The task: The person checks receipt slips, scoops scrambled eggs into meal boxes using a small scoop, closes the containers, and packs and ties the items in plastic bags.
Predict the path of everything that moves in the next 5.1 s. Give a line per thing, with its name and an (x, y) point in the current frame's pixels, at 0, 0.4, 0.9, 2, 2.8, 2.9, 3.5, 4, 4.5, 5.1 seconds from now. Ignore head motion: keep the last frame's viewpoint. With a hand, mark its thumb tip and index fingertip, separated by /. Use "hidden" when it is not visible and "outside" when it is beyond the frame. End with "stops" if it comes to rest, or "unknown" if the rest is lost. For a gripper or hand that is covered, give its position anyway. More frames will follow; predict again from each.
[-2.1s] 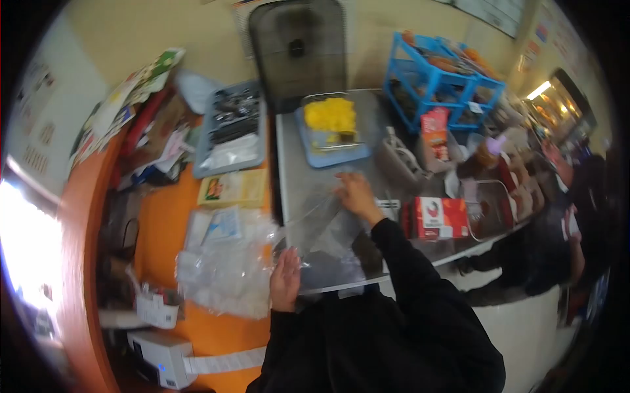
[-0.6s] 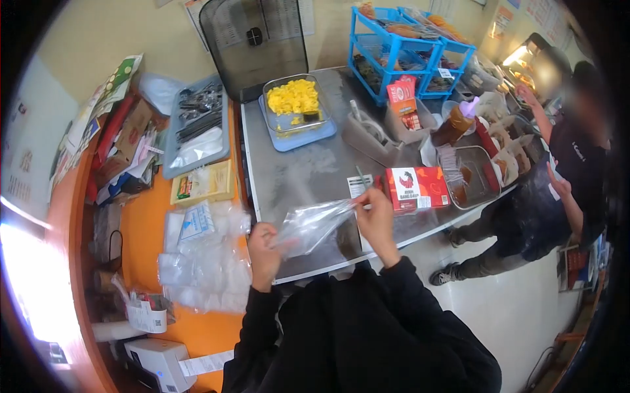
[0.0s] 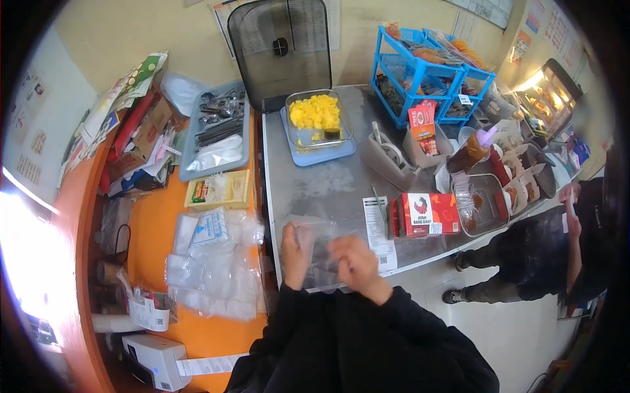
clear plastic carrier bag: (317, 246) (313, 235) (328, 232) (317, 227) (325, 233) (321, 235) (345, 219) (341, 228) (324, 235) (328, 216)
red meal box with rooster logo: (429, 213) (429, 213) (429, 213) (429, 213) (322, 247) (314, 242) (357, 212) (357, 212) (357, 212) hidden
red meal box with rooster logo: (395, 218) (395, 218) (395, 218) (395, 218) (395, 218) (395, 218) (395, 218) (428, 232) (311, 243) (327, 228)
left hand: (309, 232)/(300, 223) (341, 259)/(332, 230) (269, 250)/(268, 245) (312, 261)/(321, 227) (292, 249)/(286, 229) (285, 257)/(281, 231) (279, 241)/(287, 205) (283, 250)/(288, 239) (268, 266)/(268, 251) (277, 218)/(278, 199)
right hand: (335, 256)/(330, 244) (319, 243)/(317, 224) (347, 194)/(350, 183) (336, 259)/(327, 221) (353, 262)/(317, 221) (339, 257)/(308, 221) (415, 216)/(406, 191) (449, 245)/(418, 201) (336, 252)/(295, 225) (350, 239)/(321, 216)

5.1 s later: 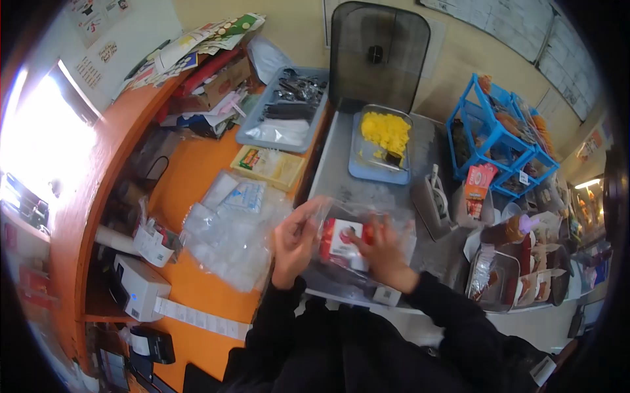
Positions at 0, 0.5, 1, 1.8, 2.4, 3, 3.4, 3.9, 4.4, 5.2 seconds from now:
clear plastic carrier bag: (362, 239) (342, 224) (320, 209) (326, 217) (346, 235) (362, 240) (362, 229) (357, 236) (341, 253) (336, 322)
red meal box with rooster logo: (352, 244) (359, 250) (359, 250) (359, 250) (359, 250) (359, 250) (361, 243) (355, 242) (349, 253) (335, 329)
thin disposable plastic glove: (279, 132) (279, 132) (279, 131) (276, 111) (396, 128) hidden hidden hidden hidden hidden
left hand: (318, 221)/(325, 204) (320, 237)/(332, 215) (306, 227)/(319, 209) (270, 134)/(258, 114) (320, 229)/(310, 221) (338, 209)/(331, 194) (307, 182)/(320, 183) (289, 204)/(300, 194) (311, 261)/(324, 235) (349, 317)/(356, 316)
right hand: (369, 263)/(354, 232) (295, 129)/(295, 123) (290, 118)/(291, 116) (276, 95)/(276, 96) (406, 163)/(411, 162) (352, 207)/(356, 216) (424, 218)/(429, 196) (429, 231)/(441, 223) (318, 249)/(319, 236) (247, 295)/(285, 298)

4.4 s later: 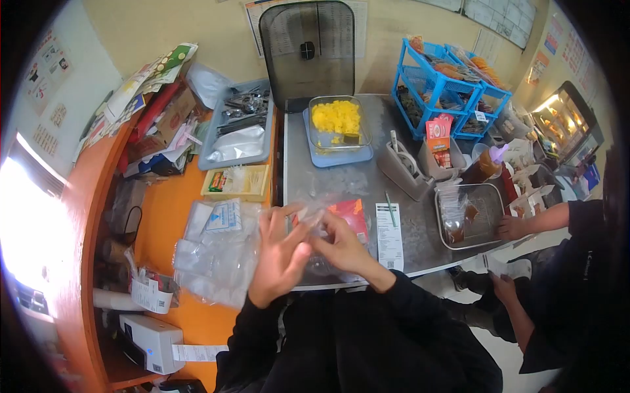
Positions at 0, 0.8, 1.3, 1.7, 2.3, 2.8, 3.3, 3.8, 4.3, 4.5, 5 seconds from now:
clear plastic carrier bag: (330, 231) (350, 299) (346, 303) (335, 236) (332, 239) (324, 249) (336, 251) (342, 238) (336, 234) stops
red meal box with rooster logo: (337, 224) (352, 308) (354, 291) (345, 236) (333, 238) stops
thin white bag tie: hidden hidden hidden hidden hidden hidden (246, 178) (304, 168) (364, 223) (341, 231) (342, 234)
left hand: (303, 242)/(307, 216) (360, 288)/(367, 288) (379, 303)/(380, 303) (335, 225)/(345, 200) (328, 231)/(328, 213) (334, 229)/(327, 208) (330, 228)/(328, 213) (339, 225)/(331, 213) (340, 224)/(330, 231) (340, 226)/(332, 231) (337, 244)/(337, 232)
right hand: (307, 232)/(303, 221) (254, 297)/(291, 289) (282, 288)/(294, 296) (354, 195)/(342, 191) (270, 228)/(261, 229) (251, 179)/(256, 175) (247, 168)/(248, 165) (313, 143)/(308, 134) (380, 221)/(375, 212) (347, 232)/(344, 226) (346, 235)/(345, 227)

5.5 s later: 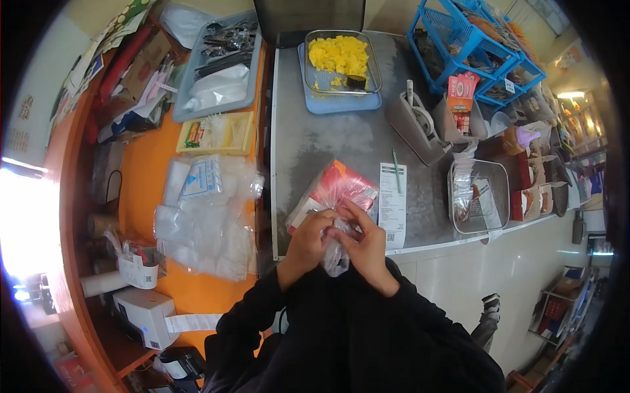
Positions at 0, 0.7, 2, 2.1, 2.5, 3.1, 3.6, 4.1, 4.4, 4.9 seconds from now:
clear plastic carrier bag: (333, 208) (333, 202) (333, 215) (334, 213) (339, 207) (345, 211) stops
thin white bag tie: (337, 218) (339, 208) (332, 209) (333, 204) (326, 210) hidden hidden hidden hidden hidden
printed receipt slip: (393, 205) (393, 205) (393, 205) (393, 205) (393, 205) (393, 205) (385, 207) (387, 209) (402, 206) (436, 204)
green pen: (397, 172) (397, 172) (397, 172) (397, 172) (397, 172) (398, 169) (424, 178) stops
piece of clear tape: hidden hidden hidden hidden hidden hidden hidden (444, 149) (443, 150) (528, 162)
left hand: (335, 230)/(331, 222) (334, 212)/(326, 201) (332, 201)/(331, 200) (330, 194)/(329, 194) (320, 200)/(321, 201) (364, 275)/(362, 272) (390, 190)/(382, 171) (388, 191)/(380, 176) (405, 188)/(400, 174) (443, 199)/(441, 180)
right hand: (336, 229)/(346, 201) (343, 226)/(360, 194) (348, 224)/(346, 191) (348, 222)/(343, 191) (349, 226)/(329, 213) (400, 183)/(404, 172) (444, 150)/(452, 139) (447, 145)/(450, 142) (446, 152)/(450, 155) (526, 218)/(521, 196)

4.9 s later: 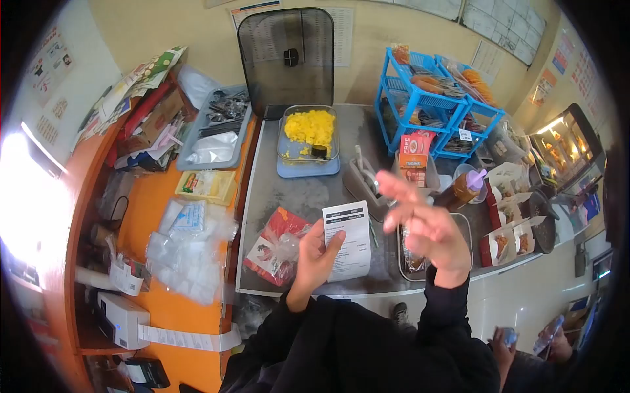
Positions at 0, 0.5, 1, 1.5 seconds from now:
clear plastic carrier bag: (279, 248) (279, 248) (294, 250) (316, 228)
red meal box with rooster logo: (278, 246) (278, 246) (290, 248) (301, 232)
printed receipt slip: (348, 241) (261, 224) (268, 247) (297, 240)
piece of clear tape: (384, 185) (289, 169) hidden hidden
left hand: (344, 233)/(344, 219) (243, 246)/(234, 218) (254, 265)/(251, 258) (292, 261)/(283, 261)
right hand: (393, 233)/(384, 215) (291, 177)/(288, 175) (311, 211)/(313, 214) (340, 219)/(346, 204)

